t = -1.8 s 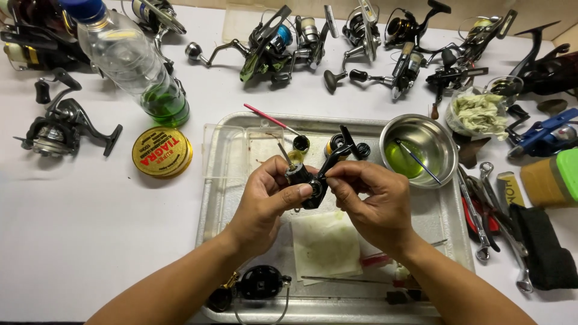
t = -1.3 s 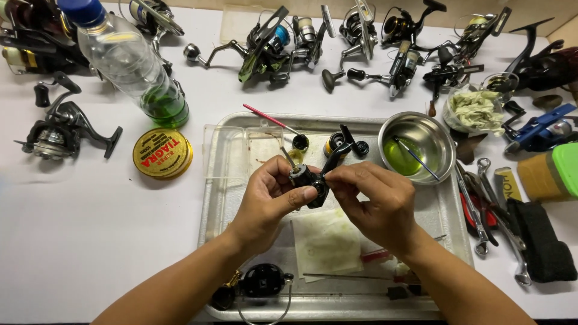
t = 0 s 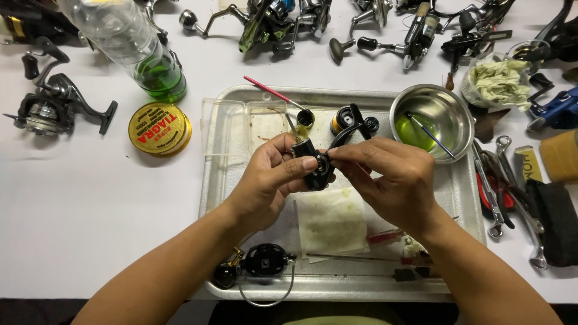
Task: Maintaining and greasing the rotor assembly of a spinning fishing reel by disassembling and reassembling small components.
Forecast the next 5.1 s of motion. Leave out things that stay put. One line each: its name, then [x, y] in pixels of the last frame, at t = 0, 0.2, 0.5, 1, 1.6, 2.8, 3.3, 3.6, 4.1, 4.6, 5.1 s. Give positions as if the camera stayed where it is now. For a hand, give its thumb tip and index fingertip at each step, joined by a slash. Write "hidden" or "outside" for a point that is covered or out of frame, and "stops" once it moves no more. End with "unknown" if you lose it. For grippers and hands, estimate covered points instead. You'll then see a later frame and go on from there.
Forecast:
black spinning reel body: [317, 165] [315, 164] [312, 156] [313, 158] [312, 158] [274, 126] [311, 154] [316, 161] stops
long thin screwdriver with red handle: [372, 259] [372, 259] [372, 259] [372, 259] [372, 259] [380, 261] [461, 209] [454, 206] [448, 206] [444, 205] [438, 205]
left hand: [316, 157]/[306, 155] [312, 148]/[306, 152] [303, 151]/[299, 144] [304, 156]/[293, 150] [304, 156]/[291, 148] [266, 124]/[254, 125] [311, 161]/[288, 151] [319, 171]/[294, 160] [321, 174]/[293, 160] [321, 176]/[293, 160] [330, 186]/[305, 165]
right hand: [339, 153]/[329, 153] [334, 154]/[328, 146] [374, 149]/[368, 132] [397, 217]/[403, 212] [392, 245]/[395, 244] [405, 259]/[413, 256] [515, 239]/[514, 213] [487, 235]/[508, 213] [478, 226]/[494, 213] [472, 224]/[486, 209] [466, 232]/[479, 213]

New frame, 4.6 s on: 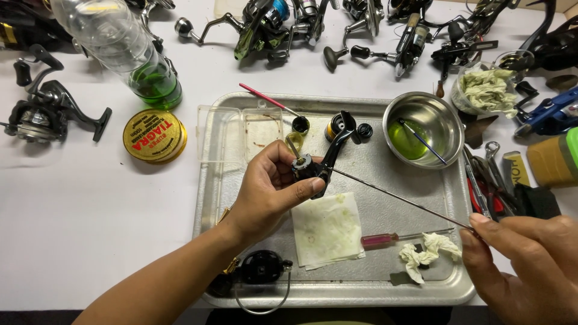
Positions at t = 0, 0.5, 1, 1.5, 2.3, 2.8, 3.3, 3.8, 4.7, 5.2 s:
black spinning reel body: [315, 172] [316, 173] [317, 173] [315, 172] [314, 170] [313, 170] [312, 170] [312, 170] [292, 148] [249, 123]
long thin screwdriver with red handle: [438, 215] [432, 214] [429, 210] [428, 207] [429, 205] [426, 204] [406, 208] [394, 203] [395, 193] [344, 184]
left hand: [318, 185]/[290, 169] [327, 195]/[302, 174] [328, 194]/[299, 174] [327, 192]/[297, 173] [326, 190]/[297, 173] [325, 189]/[297, 171] [324, 190]/[299, 171] [324, 189]/[299, 171] [304, 167]/[279, 152] [250, 128]/[232, 126]
right hand: [466, 232]/[479, 217] [460, 239]/[472, 220] [460, 231]/[460, 211] [459, 221]/[456, 215] [447, 218]/[463, 211] [446, 213]/[455, 215] [432, 214]/[411, 219] [417, 215]/[399, 210] [405, 206]/[392, 187] [342, 206]/[349, 202]

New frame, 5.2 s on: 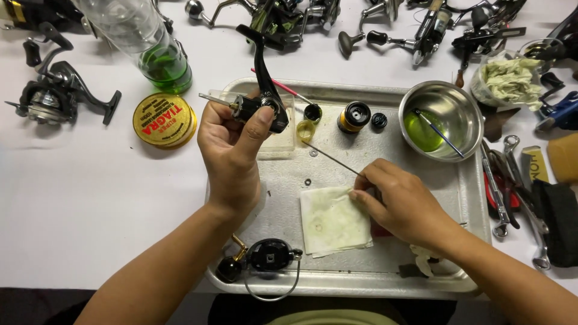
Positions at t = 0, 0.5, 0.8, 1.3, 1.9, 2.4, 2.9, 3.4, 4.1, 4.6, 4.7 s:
black spinning reel body: [265, 107] [268, 110] [274, 111] [267, 109] [263, 107] [268, 111] [297, 122] [326, 151] [330, 148] [325, 150] [325, 150]
long thin screwdriver with red handle: [358, 173] [451, 131] [432, 157] [381, 187] [343, 194] [334, 198] [407, 147] [402, 135] [391, 140] [383, 144] [382, 145]
folded stained paper towel: [335, 220] [404, 186] [398, 224] [354, 241] [351, 251] [343, 250] [349, 246] stops
tiny dark screw: hidden [332, 208] [332, 208] [332, 208] [332, 208] [355, 193] [380, 177] [362, 185] [340, 158] [344, 161] [344, 162]
left hand: [266, 112]/[246, 110] [269, 113]/[245, 116] [273, 116]/[251, 116] [262, 111]/[248, 110] [260, 111]/[245, 110] [264, 114]/[251, 112] [291, 129]/[274, 127] [315, 148]/[317, 138] [319, 152]/[327, 133] [326, 156]/[316, 150] [327, 156]/[319, 148]
right hand: [354, 196]/[361, 193] [430, 169]/[439, 171] [424, 207]/[426, 208] [375, 206]/[372, 202] [342, 220]/[340, 218] [333, 215]/[335, 212] [386, 179]/[386, 180] [366, 189]/[369, 185] [341, 161]/[357, 163] [341, 159]/[362, 173] [341, 159]/[366, 175]

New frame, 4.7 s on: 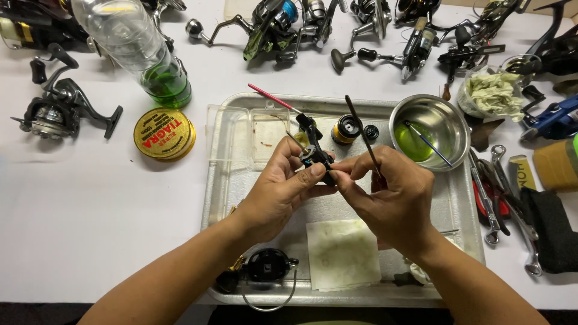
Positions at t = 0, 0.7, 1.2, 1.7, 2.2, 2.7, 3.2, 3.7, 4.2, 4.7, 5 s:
black spinning reel body: [319, 161] [320, 164] [322, 162] [322, 161] [323, 161] [327, 162] [326, 160] [332, 163] stops
long thin screwdriver with red handle: [371, 155] [376, 157] [367, 149] [361, 152] [357, 151] [351, 155] [367, 144] [378, 136] [437, 107] [441, 196] [429, 205]
left hand: [321, 166]/[313, 160] [322, 168]/[310, 166] [319, 164]/[309, 164] [328, 180]/[312, 167] [328, 182]/[314, 166] [330, 184]/[316, 164] [329, 181]/[315, 162] [328, 174]/[327, 164] [323, 173]/[320, 164] [323, 173]/[328, 160] [324, 176]/[327, 163]
right hand: [334, 170]/[357, 184] [335, 175]/[368, 187] [332, 176]/[354, 180] [332, 172]/[339, 169] [337, 172]/[344, 172] [336, 175]/[344, 175] [336, 173]/[340, 172] [343, 164]/[346, 160] [428, 139]/[391, 136] [458, 200]/[452, 193] [440, 205]/[442, 199]

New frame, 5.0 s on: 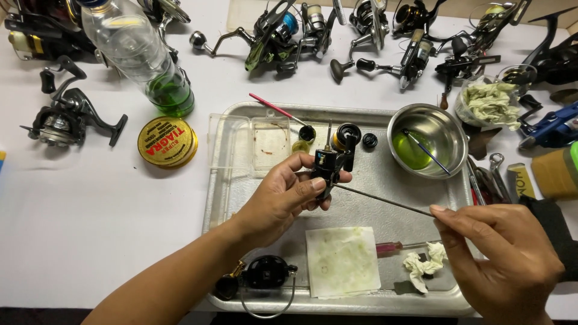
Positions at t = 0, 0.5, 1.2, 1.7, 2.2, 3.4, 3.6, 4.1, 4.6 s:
long thin screwdriver with red handle: [426, 214] [424, 213] [440, 214] [440, 210] [438, 206] [435, 203] [434, 200] stops
left hand: [322, 185]/[326, 172] [326, 186]/[319, 174] [332, 205]/[328, 178] [330, 201]/[325, 176] [325, 198]/[322, 173] [324, 195]/[321, 168] [323, 193]/[320, 166] [321, 192]/[314, 168] [325, 197]/[320, 172]
right hand: [436, 215]/[439, 209] [436, 215]/[439, 211] [469, 223]/[466, 212] [455, 224]/[469, 206] [461, 218]/[457, 199] [454, 213]/[448, 205] [449, 217]/[460, 197] [448, 215]/[460, 189] [456, 202]/[456, 203]

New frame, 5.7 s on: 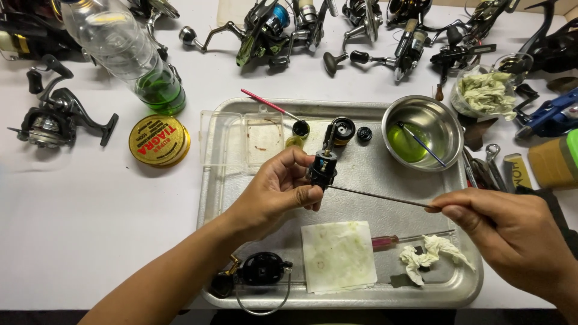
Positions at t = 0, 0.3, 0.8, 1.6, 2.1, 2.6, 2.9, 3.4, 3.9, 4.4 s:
black spinning reel body: [323, 170] [323, 168] [214, 111] [143, 112] [236, 114] [312, 164] [313, 166] [315, 167] [311, 167] [311, 167]
long thin screwdriver with red handle: [423, 205] [424, 202] [362, 194] [266, 198] [360, 154] [349, 145] [349, 152] [342, 159] [378, 119] [429, 187]
tiny dark screw: hidden hidden [255, 209] hidden hidden [328, 183] hidden hidden hidden hidden
left hand: [318, 194]/[312, 170] [318, 193]/[313, 170] [214, 126]/[209, 121] [141, 136]/[139, 110] [225, 121]/[238, 111] [301, 169]/[319, 153] [305, 171]/[318, 149] [309, 177]/[316, 154] [306, 176]/[307, 157] [309, 179]/[307, 159]
right hand: [448, 213]/[434, 206] [440, 210]/[435, 202] [367, 205]/[359, 193] [269, 207]/[272, 200] [351, 184]/[350, 183] [336, 183]/[335, 178] [334, 183]/[335, 181] [333, 187]/[336, 188] [382, 160]/[358, 150] [444, 182]/[442, 176]

